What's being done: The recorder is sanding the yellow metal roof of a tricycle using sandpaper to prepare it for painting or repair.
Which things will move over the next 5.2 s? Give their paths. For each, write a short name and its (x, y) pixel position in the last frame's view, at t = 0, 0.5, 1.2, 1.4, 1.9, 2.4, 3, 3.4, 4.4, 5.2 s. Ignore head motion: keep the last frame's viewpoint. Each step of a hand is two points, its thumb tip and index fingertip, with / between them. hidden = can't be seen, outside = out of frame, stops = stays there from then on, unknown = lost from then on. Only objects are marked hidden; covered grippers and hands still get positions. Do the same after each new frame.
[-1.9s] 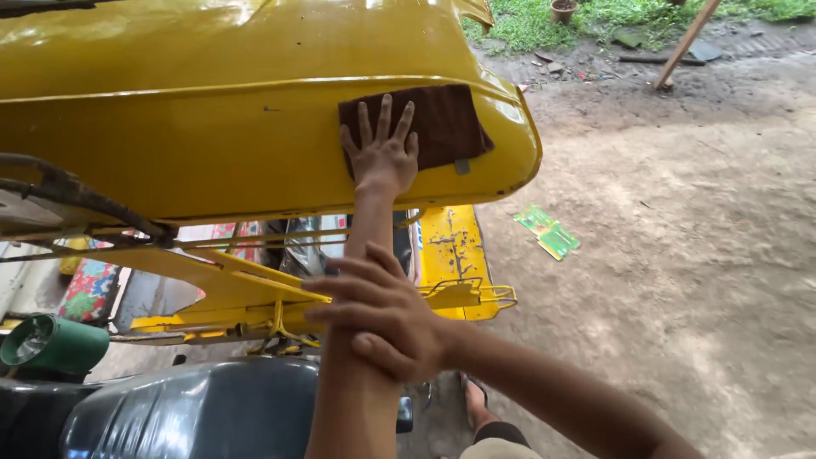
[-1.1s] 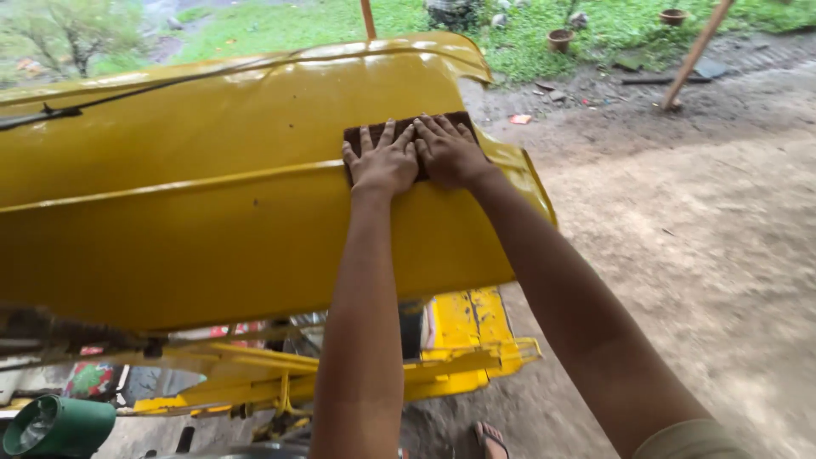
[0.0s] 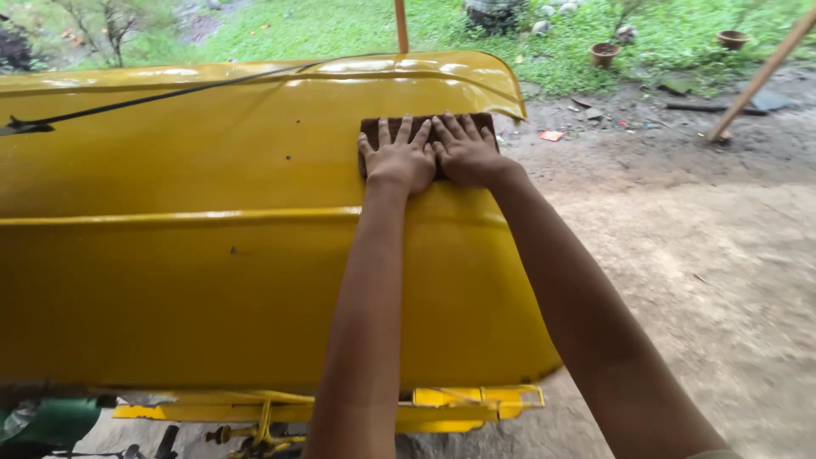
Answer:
brown folded cloth: (427, 144) (441, 262) (442, 233) (427, 173) (411, 122) (400, 199) (415, 343) (410, 315) (371, 142) (434, 307)
left hand: (432, 148)/(427, 118) (433, 278)/(438, 230) (435, 225)/(433, 193) (416, 166)/(419, 138) (404, 115)/(397, 95) (391, 197)/(385, 166) (405, 346)/(393, 298) (398, 315)/(388, 268) (361, 139)/(351, 115) (428, 310)/(422, 267)
right hand: (436, 147)/(437, 117) (441, 265)/(453, 218) (442, 220)/(452, 184) (430, 166)/(430, 137) (409, 115)/(409, 92) (398, 191)/(402, 157) (407, 349)/(411, 290) (399, 315)/(403, 261) (369, 140)/(365, 114) (436, 300)/(442, 258)

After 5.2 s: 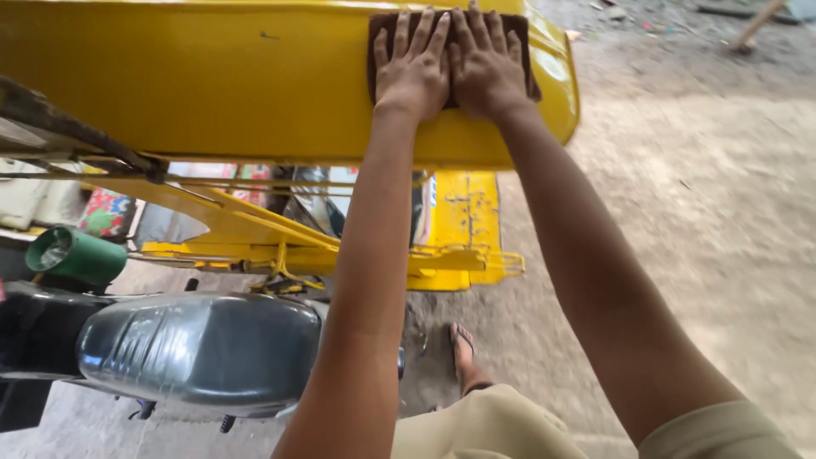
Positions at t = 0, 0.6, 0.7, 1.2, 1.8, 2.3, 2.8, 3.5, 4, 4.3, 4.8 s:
brown folded cloth: (450, 59) (481, 110) (481, 108) (484, 106) (524, 42) (740, 32) (804, 35) outside outside outside outside
left hand: (446, 55)/(443, 13) (479, 108)/(479, 66) (480, 107)/(481, 63) (481, 102)/(481, 61) (532, 33)/(518, 8) (756, 16)/(735, 2) outside/(803, 44) outside outside outside outside
right hand: (454, 45)/(462, 7) (482, 105)/(496, 58) (481, 104)/(495, 58) (483, 99)/(494, 55) (527, 33)/(531, 13) (711, 51)/(746, 21) outside outside outside outside outside

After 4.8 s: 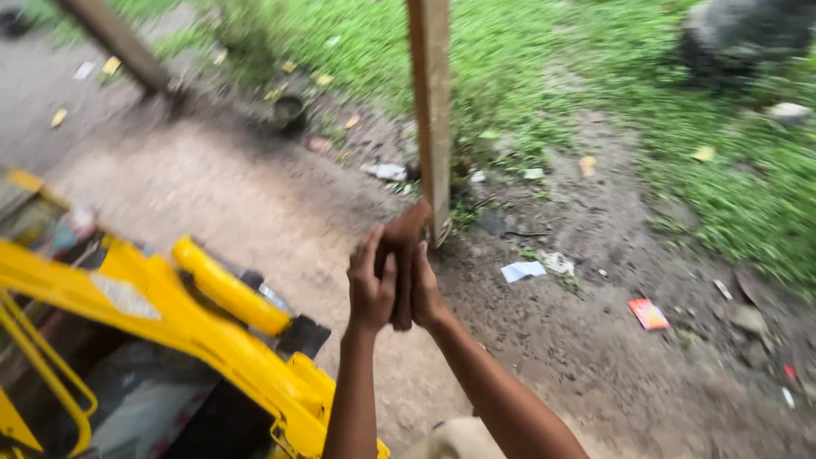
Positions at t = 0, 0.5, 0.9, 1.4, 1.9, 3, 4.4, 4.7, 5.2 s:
brown folded cloth: (404, 258) (245, 275) (91, 343) (20, 281) outside outside outside (42, 309) (58, 313)
left hand: (389, 258)/(379, 227) (202, 292)/(164, 281) outside outside outside outside outside outside outside
right hand: (423, 249)/(392, 242) (247, 263)/(240, 276) (80, 335)/(89, 355) (22, 307)/(27, 312) outside outside outside (50, 333)/(38, 319) (55, 327)/(51, 306)

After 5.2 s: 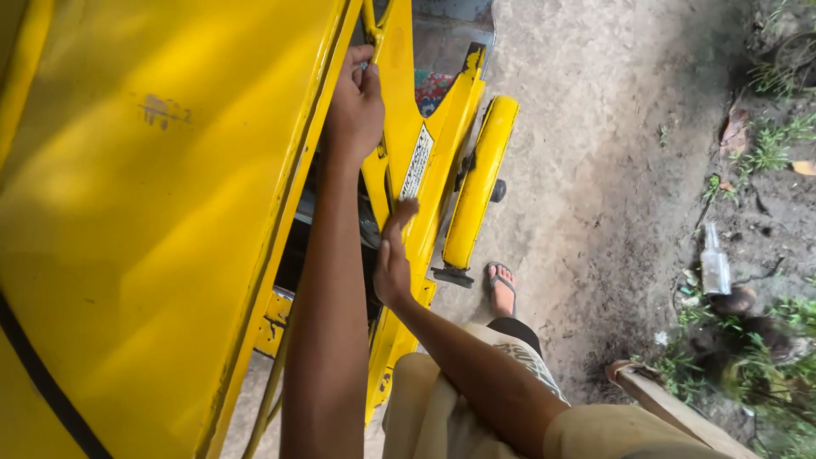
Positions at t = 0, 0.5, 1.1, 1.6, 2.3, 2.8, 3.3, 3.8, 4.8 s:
brown folded cloth: (400, 219) (423, 171) (440, 158) (472, 80) (446, 117) (443, 232) (436, 261) (420, 215) (428, 205)
left hand: (375, 66)/(375, 51) (397, 42)/(390, 36) (416, 41)/(372, 31) (409, 25)/(370, 19) (407, 39)/(369, 48) (419, 113)/(399, 83) (410, 271)/(396, 250) (369, 246)/(357, 242) (388, 254)/(383, 255)
right hand: (385, 234)/(405, 201) (418, 173)/(406, 190) (429, 159)/(434, 151) (456, 73)/(461, 68) (434, 123)/(442, 111) (440, 228)/(418, 223) (455, 251)/(440, 249) (399, 240)/(412, 224) (410, 237)/(416, 223)

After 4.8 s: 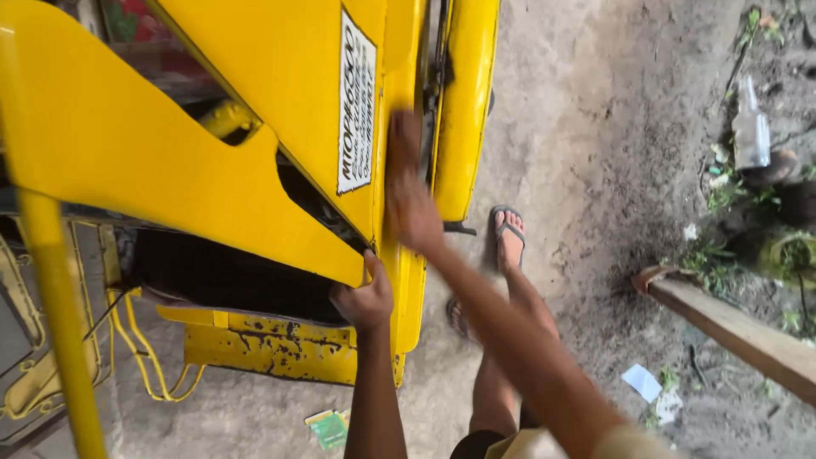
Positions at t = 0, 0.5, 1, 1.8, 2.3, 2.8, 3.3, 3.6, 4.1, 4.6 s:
brown folded cloth: (403, 153) (394, 244) (416, 93) (412, 161) (419, 20) outside (422, 64) (406, 158) (378, 317) (376, 326)
left hand: (369, 250)/(362, 253) (365, 251)/(359, 255) (378, 253)/(360, 247) (458, 236)/(455, 210) (423, 30)/outside (415, 20)/outside (424, 77)/(426, 30) (398, 242)/(406, 216) (364, 350)/(344, 341) (352, 348)/(345, 330)
right hand: (390, 204)/(393, 182) (394, 306)/(385, 267) (409, 139)/(407, 130) (403, 220)/(394, 190) (397, 96)/(392, 68) outside (391, 137)/(391, 97) (401, 223)/(395, 212) (375, 368)/(369, 351) (361, 347)/(369, 316)

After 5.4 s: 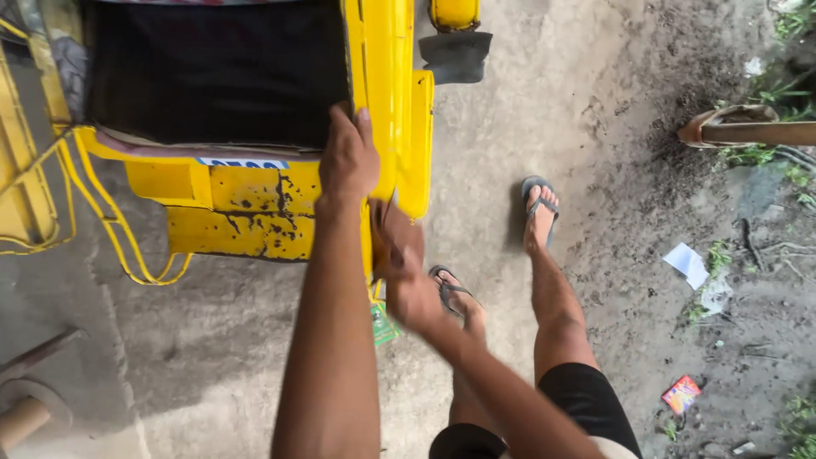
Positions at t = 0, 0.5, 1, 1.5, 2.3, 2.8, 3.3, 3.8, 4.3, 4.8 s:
brown folded cloth: (396, 237) (398, 242) (401, 174) (450, 0) outside outside outside hidden hidden hidden
left hand: (364, 111)/(353, 115) (364, 106)/(346, 106) (366, 72)/(346, 77) outside outside outside outside outside unknown
right hand: (398, 286)/(382, 272) (379, 299)/(379, 284) (394, 223)/(382, 212) (438, 25)/outside outside outside outside unknown

